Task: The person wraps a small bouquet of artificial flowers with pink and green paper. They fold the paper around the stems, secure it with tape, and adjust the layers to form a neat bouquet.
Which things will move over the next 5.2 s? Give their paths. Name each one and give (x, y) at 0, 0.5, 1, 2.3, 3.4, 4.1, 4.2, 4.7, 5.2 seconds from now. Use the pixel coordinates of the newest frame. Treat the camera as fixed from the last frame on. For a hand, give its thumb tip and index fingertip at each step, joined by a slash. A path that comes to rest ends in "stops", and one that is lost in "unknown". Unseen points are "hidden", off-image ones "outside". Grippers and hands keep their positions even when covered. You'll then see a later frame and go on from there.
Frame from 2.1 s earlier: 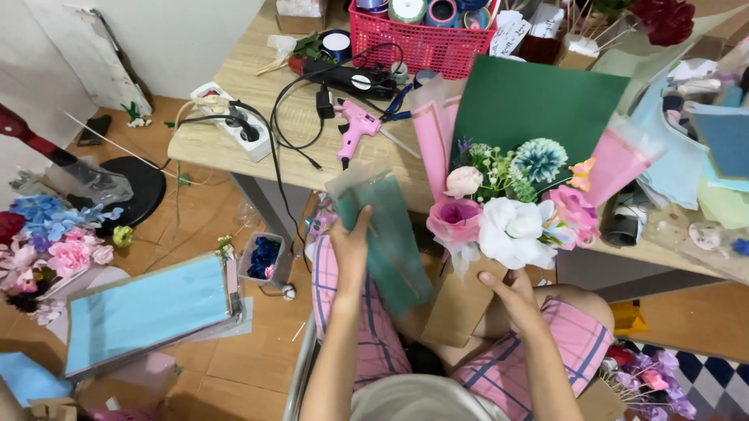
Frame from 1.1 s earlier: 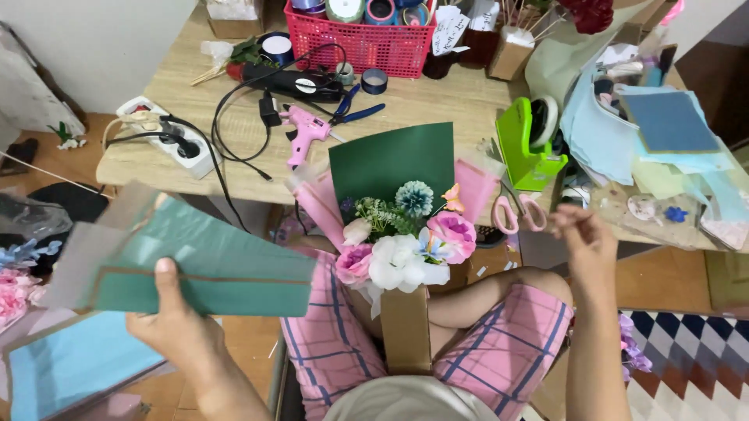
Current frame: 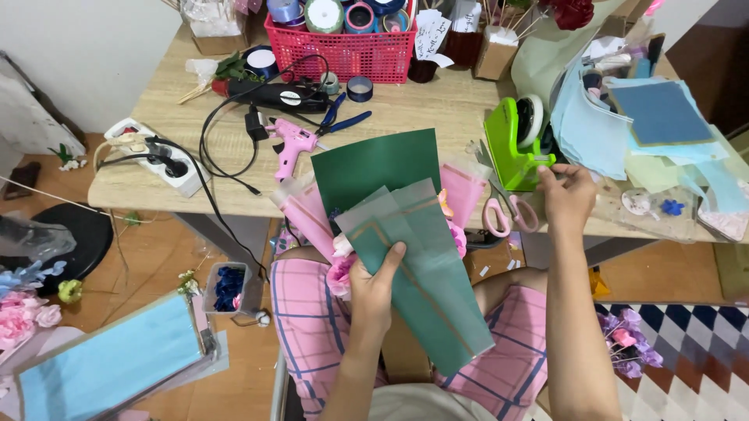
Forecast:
artificial flower bouquet with pink and green paper: (380, 181) (380, 181) (380, 181) (380, 181) (380, 181) (380, 181) (380, 181) (370, 257) (401, 230)
folded teal wrapping paper with translucent edge: (419, 271) (424, 280) (429, 290) (434, 284) (440, 288) (492, 252) (490, 261) (238, 237) (254, 234)
left hand: (403, 238)/(400, 231) (406, 255)/(409, 244) (418, 269)/(421, 265) (421, 268)/(416, 289) (434, 270)/(415, 295) (450, 316)/(450, 300) (440, 321)/(441, 311) (283, 308)/(283, 295) (295, 279)/(292, 277)
right hand: (541, 169)/(554, 170) (542, 192)/(544, 199) (457, 284)/(462, 286) (469, 276)/(478, 269) (447, 313)/(468, 320) (486, 282)/(487, 264) (487, 284)/(486, 267) (410, 320)/(417, 297) (425, 288)/(432, 268)

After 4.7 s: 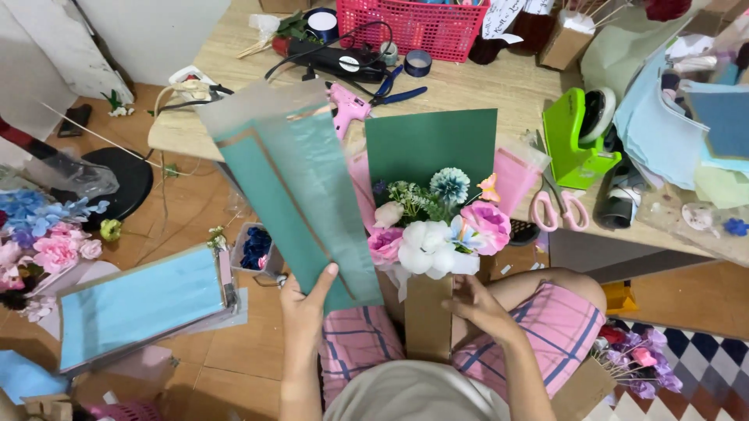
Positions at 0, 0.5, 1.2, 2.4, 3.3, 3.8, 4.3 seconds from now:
artificial flower bouquet with pink and green paper: (433, 228) (473, 204) (452, 197) (445, 199) stops
folded teal wrapping paper with translucent edge: (298, 193) (308, 194) (365, 173) (365, 174) stops
left hand: (333, 267)/(333, 256) (341, 244)/(338, 242) (399, 233)/(395, 241) (395, 244)/(395, 256) (412, 246)/(399, 239) (427, 255)/(399, 239) (427, 259)/(396, 245)
right hand: (447, 301)/(454, 281) (468, 273)/(476, 254) (447, 263)/(452, 249) (437, 262)/(448, 245) (431, 263)/(445, 248) (432, 265)/(447, 247) (434, 269)/(448, 252)

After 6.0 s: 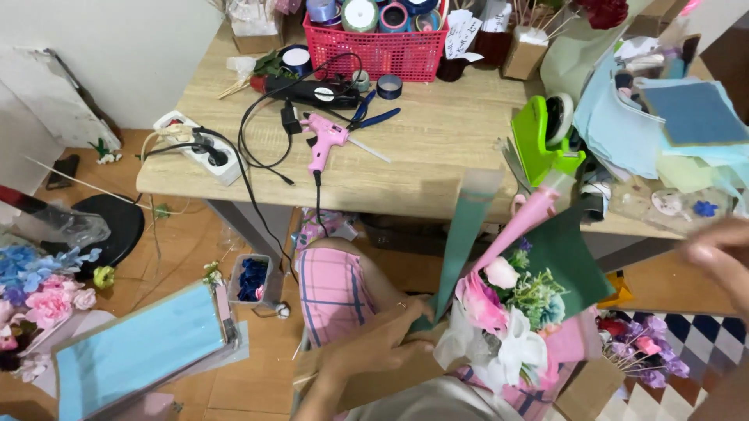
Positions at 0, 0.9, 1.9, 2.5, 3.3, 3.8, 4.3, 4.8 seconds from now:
artificial flower bouquet with pink and green paper: (509, 322) (513, 319) (520, 339) (514, 315) (412, 209) (412, 205) (402, 202) (416, 198)
folded teal wrapping paper with translucent edge: (463, 240) (481, 257) (490, 270) (478, 255) (332, 199) (333, 200) (328, 199) (347, 193)
lime green tape dispenser: (545, 140) (545, 140) (545, 140) (545, 140) (545, 140) (540, 145) (527, 153) (530, 156)
left hand: (430, 346)/(428, 324) (441, 350)/(435, 329) (446, 362)/(446, 341) (447, 345)/(441, 334) (399, 291)/(393, 290) (404, 285)/(397, 284) (399, 282)/(391, 282) (412, 276)/(401, 278)

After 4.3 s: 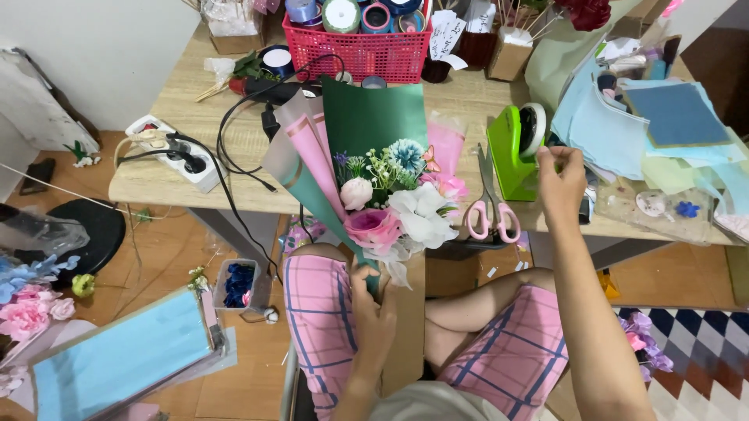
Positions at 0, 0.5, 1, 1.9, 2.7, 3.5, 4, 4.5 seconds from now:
artificial flower bouquet with pink and green paper: (390, 201) (404, 196) (410, 195) (421, 201) (425, 203) stops
folded teal wrapping paper with translucent edge: (314, 199) (333, 192) (338, 191) (361, 203) (376, 210) (359, 200) stops
left hand: (388, 283)/(380, 283) (401, 276)/(390, 279) (405, 275)/(392, 277) (412, 279)/(393, 280) (405, 284)/(390, 277) (418, 281)/(387, 270) (421, 280)/(398, 264) (415, 285)/(396, 271)
right hand: (543, 151)/(550, 153) (554, 156)/(573, 152) (545, 191)/(555, 192) (399, 324)/(399, 325) (401, 274)/(410, 285) (423, 284)/(440, 280) (427, 286)/(442, 277) (427, 282)/(442, 283)

